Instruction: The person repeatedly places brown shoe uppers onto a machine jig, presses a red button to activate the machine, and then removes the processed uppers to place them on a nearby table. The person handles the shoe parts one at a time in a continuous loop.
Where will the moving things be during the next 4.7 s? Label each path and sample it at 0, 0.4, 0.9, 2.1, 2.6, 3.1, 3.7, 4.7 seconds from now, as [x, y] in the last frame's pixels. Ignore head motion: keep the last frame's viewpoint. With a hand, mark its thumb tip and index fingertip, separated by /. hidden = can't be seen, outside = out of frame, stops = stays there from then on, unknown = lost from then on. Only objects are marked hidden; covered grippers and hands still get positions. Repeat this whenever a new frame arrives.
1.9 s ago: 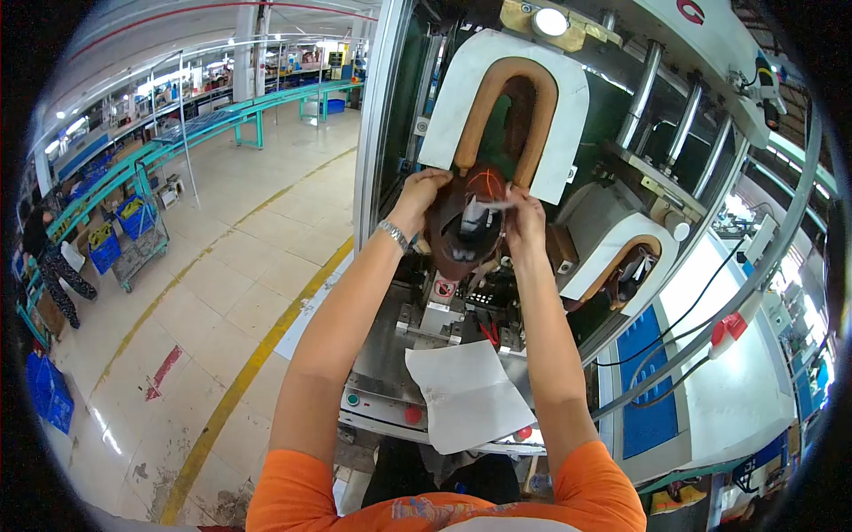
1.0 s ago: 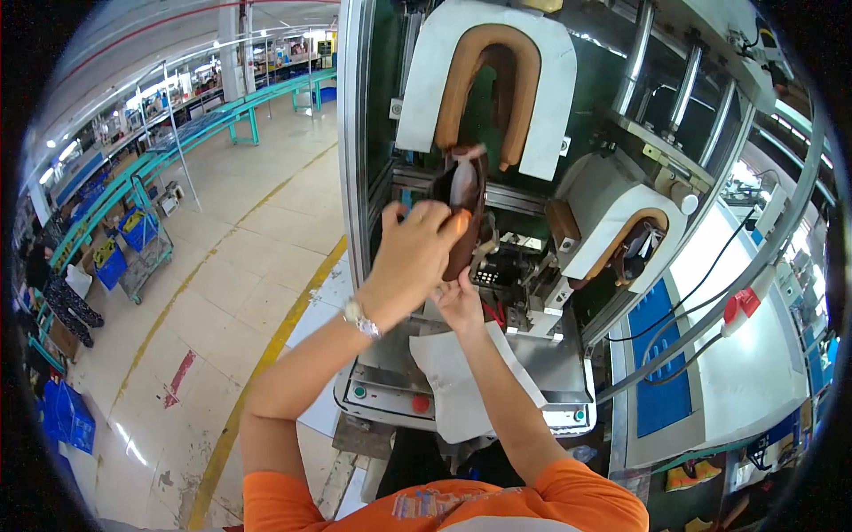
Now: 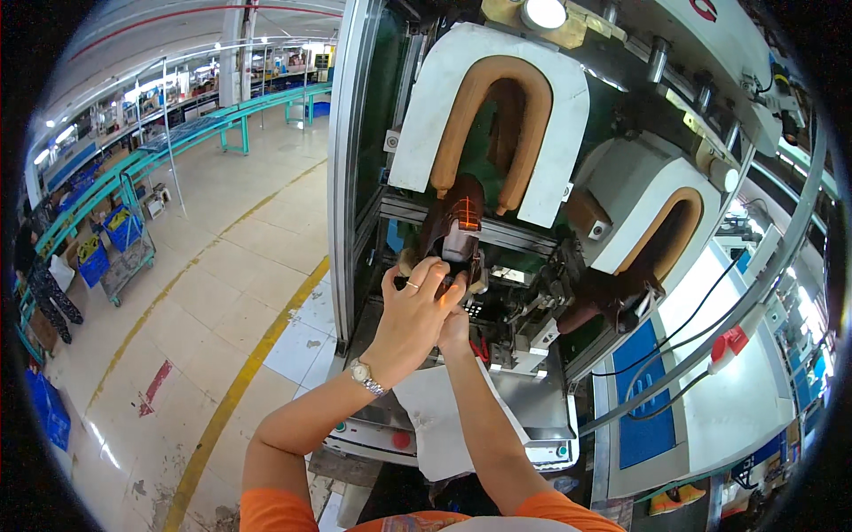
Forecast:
brown leather shoe upper: [454, 229] [452, 234] [455, 255] stops
brown leather shoe upper: [612, 298] [612, 298] [612, 298] [612, 438] [582, 497] [680, 531] [687, 512] [687, 512]
left hand: [444, 306]/[461, 280] [441, 312]/[458, 283] [362, 354]/[359, 327] [605, 475]/[600, 434] [587, 490]/[589, 493] [537, 477]/[543, 476] [485, 449]/[480, 467] [484, 453]/[481, 475]
right hand: [449, 292]/[436, 282] [448, 292]/[436, 283] [486, 358]/[484, 346] [636, 452]/[664, 422] outside/[589, 522] [692, 529]/outside [540, 521]/[539, 518] [532, 510]/[532, 503]

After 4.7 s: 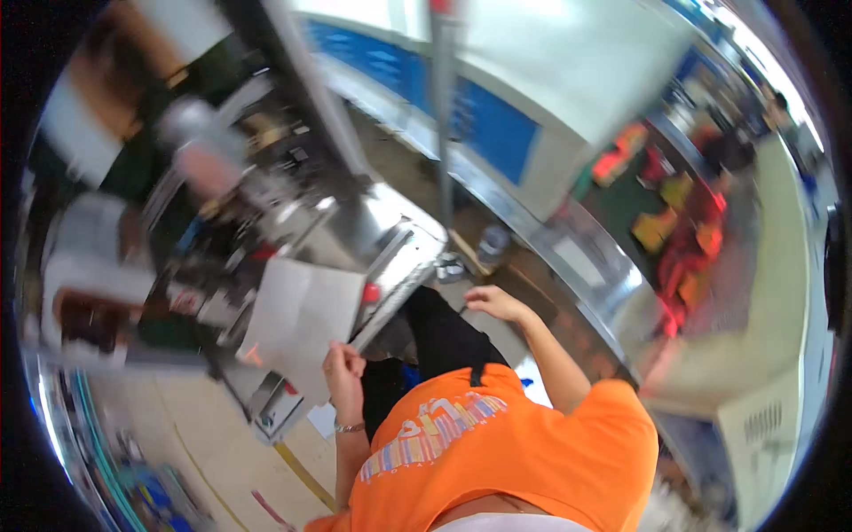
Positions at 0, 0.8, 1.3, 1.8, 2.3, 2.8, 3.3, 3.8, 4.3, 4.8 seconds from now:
brown leather shoe upper: [692, 213] [692, 213] [697, 229] [734, 186] [449, 283] [266, 391] [280, 363] [226, 155] [161, 188] [183, 169]
left hand: [329, 342]/[352, 359] [278, 410]/[294, 402] [266, 405]/[282, 401] [274, 408]/[285, 401] [361, 286]/[397, 271] [273, 329]/[285, 306] [241, 332]/[240, 308] [157, 149]/[156, 147] [273, 235]/[231, 188] [293, 238]/[255, 197]
right hand: [470, 306]/[466, 297] [688, 285]/[697, 286] [677, 233]/[691, 220] [729, 207]/[733, 206] [523, 271]/[526, 263] [459, 323]/[452, 317] [308, 247]/[313, 250] [214, 82]/[211, 84] [286, 188]/[261, 203] [282, 191]/[270, 196]

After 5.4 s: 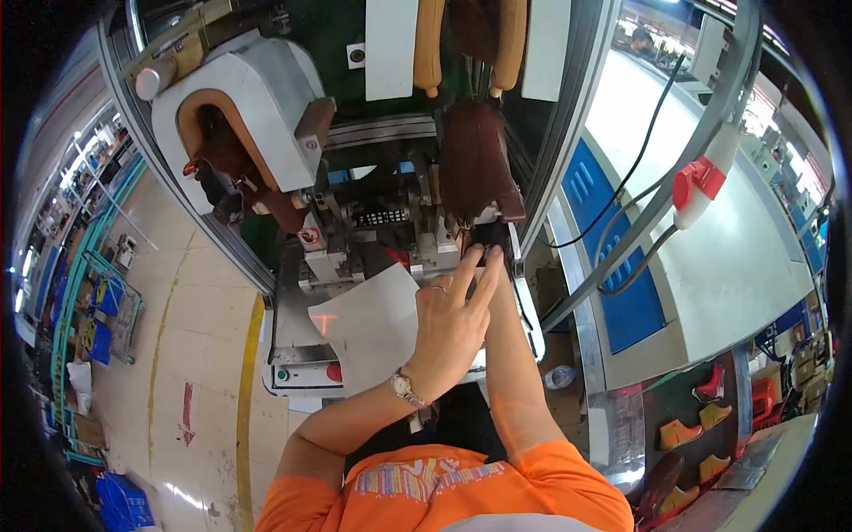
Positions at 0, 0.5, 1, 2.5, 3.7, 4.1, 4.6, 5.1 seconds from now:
brown leather shoe upper: [237, 180] [237, 180] [237, 180] [445, 338] [678, 385] stops
brown leather shoe upper: [479, 170] [475, 153] stops
brown shoe upper with white ribbon: [660, 484] [660, 484] [660, 484] [660, 484] [660, 484] [660, 484] [670, 467] [532, 389]
left hand: [481, 303]/[495, 260] [441, 345]/[447, 305] [367, 352]/[357, 325] [384, 381]/[387, 333] [480, 397]/[487, 390] [433, 394]/[442, 386] [425, 391]/[434, 379] [436, 306]/[476, 334]
right hand: [459, 233]/[449, 227] [521, 283]/[535, 273] [530, 338]/[558, 325] [485, 287]/[492, 252] [641, 421]/[647, 412] [623, 466]/[631, 467] [664, 481]/[668, 480] [574, 427]/[568, 428]

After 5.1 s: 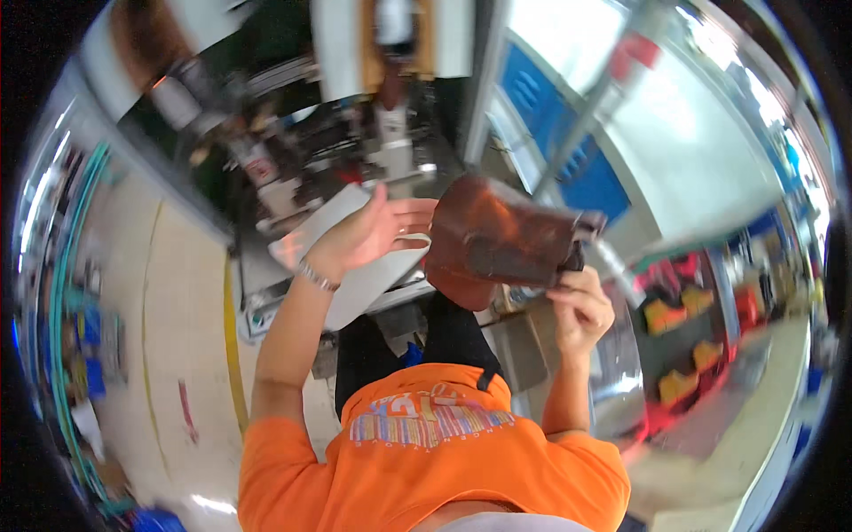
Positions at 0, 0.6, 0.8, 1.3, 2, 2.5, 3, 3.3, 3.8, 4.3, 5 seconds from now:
brown shoe upper with white ribbon: [499, 242] [329, 279] [293, 287] [268, 353] [204, 143] [208, 117] [222, 110] [189, 111] [200, 97] [188, 121] [197, 100]
left hand: [386, 188]/[433, 213] [295, 239]/[316, 243] [272, 251]/[295, 252] [259, 324]/[261, 331] [166, 136]/[170, 127] [177, 100]/[187, 92] [188, 97]/[192, 87] [177, 150]/[160, 133] [208, 168]/[201, 140] [223, 155]/[208, 128] [208, 176]/[205, 146]
right hand: [558, 296]/[551, 296] [422, 300]/[425, 305] [406, 230]/[400, 213] [287, 319]/[287, 303] [237, 90]/[234, 81] [232, 66]/[231, 61] [244, 60]/[249, 53] [286, 136]/[282, 138] [276, 136]/[261, 142] [287, 154]/[266, 154] [275, 138]/[266, 147]

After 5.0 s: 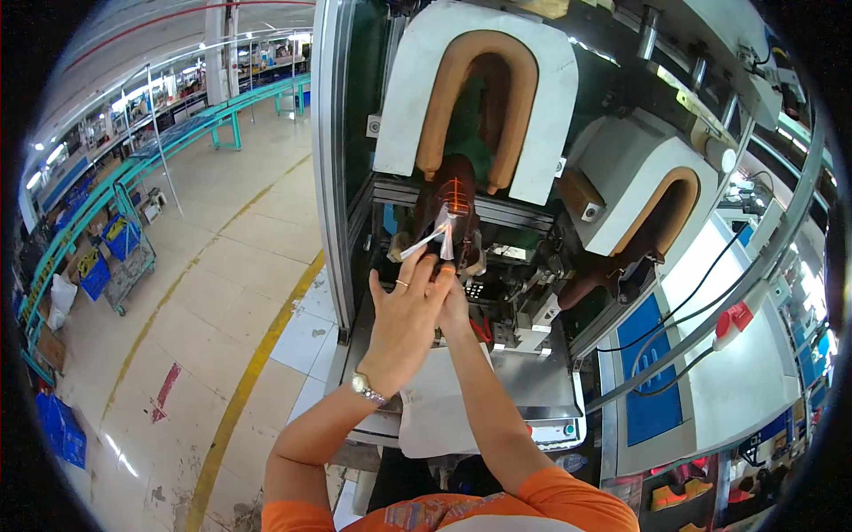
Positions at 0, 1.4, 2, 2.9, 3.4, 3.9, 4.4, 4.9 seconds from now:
brown leather shoe upper: [612, 273] [612, 273] [629, 303] [584, 464] [698, 508] [701, 496] stops
brown shoe upper with white ribbon: [449, 213] [444, 234] stops
left hand: [431, 299]/[446, 271] [371, 353]/[369, 327] [362, 399]/[348, 371] [572, 449]/[577, 450] [525, 454]/[526, 455] [527, 457]/[532, 449] [425, 428]/[419, 410] [406, 411]/[399, 395]
right hand: [449, 267]/[437, 271] [492, 356]/[492, 349] [663, 329]/[665, 315] [585, 508]/[585, 492] [703, 516]/[695, 525] [603, 489]/[603, 483] [524, 408]/[525, 391] [493, 426]/[488, 410]

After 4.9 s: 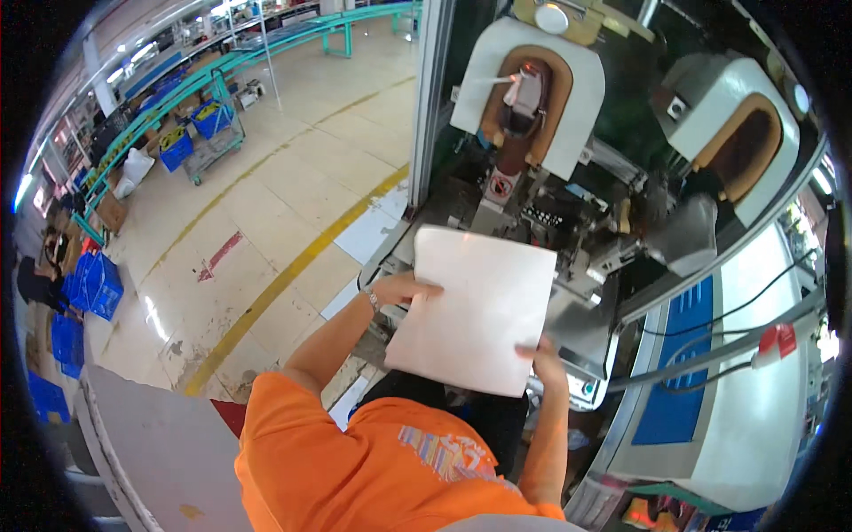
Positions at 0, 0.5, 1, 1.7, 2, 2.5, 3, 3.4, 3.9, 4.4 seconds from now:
white sheet with holographic back: [473, 310] [325, 353] [314, 277] [341, 291] [436, 322] [569, 248] [531, 361] [604, 268] [461, 368] [442, 226]
left hand: [440, 296]/[440, 284] [306, 292]/[300, 276] [257, 235]/[261, 234] [358, 249]/[348, 224] [471, 278]/[460, 260] [582, 312]/[575, 315] [573, 319]/[568, 311] [590, 326]/[586, 331] [514, 326]/[506, 318] [480, 285]/[482, 300]
right hand: [518, 346]/[518, 329] [507, 311]/[512, 292] [501, 317]/[498, 312] [500, 317]/[498, 311] [501, 320]/[500, 315] [502, 320]/[503, 315] [494, 312]/[497, 305] [495, 315]/[500, 308] [482, 316]/[489, 307] [481, 313]/[485, 309]

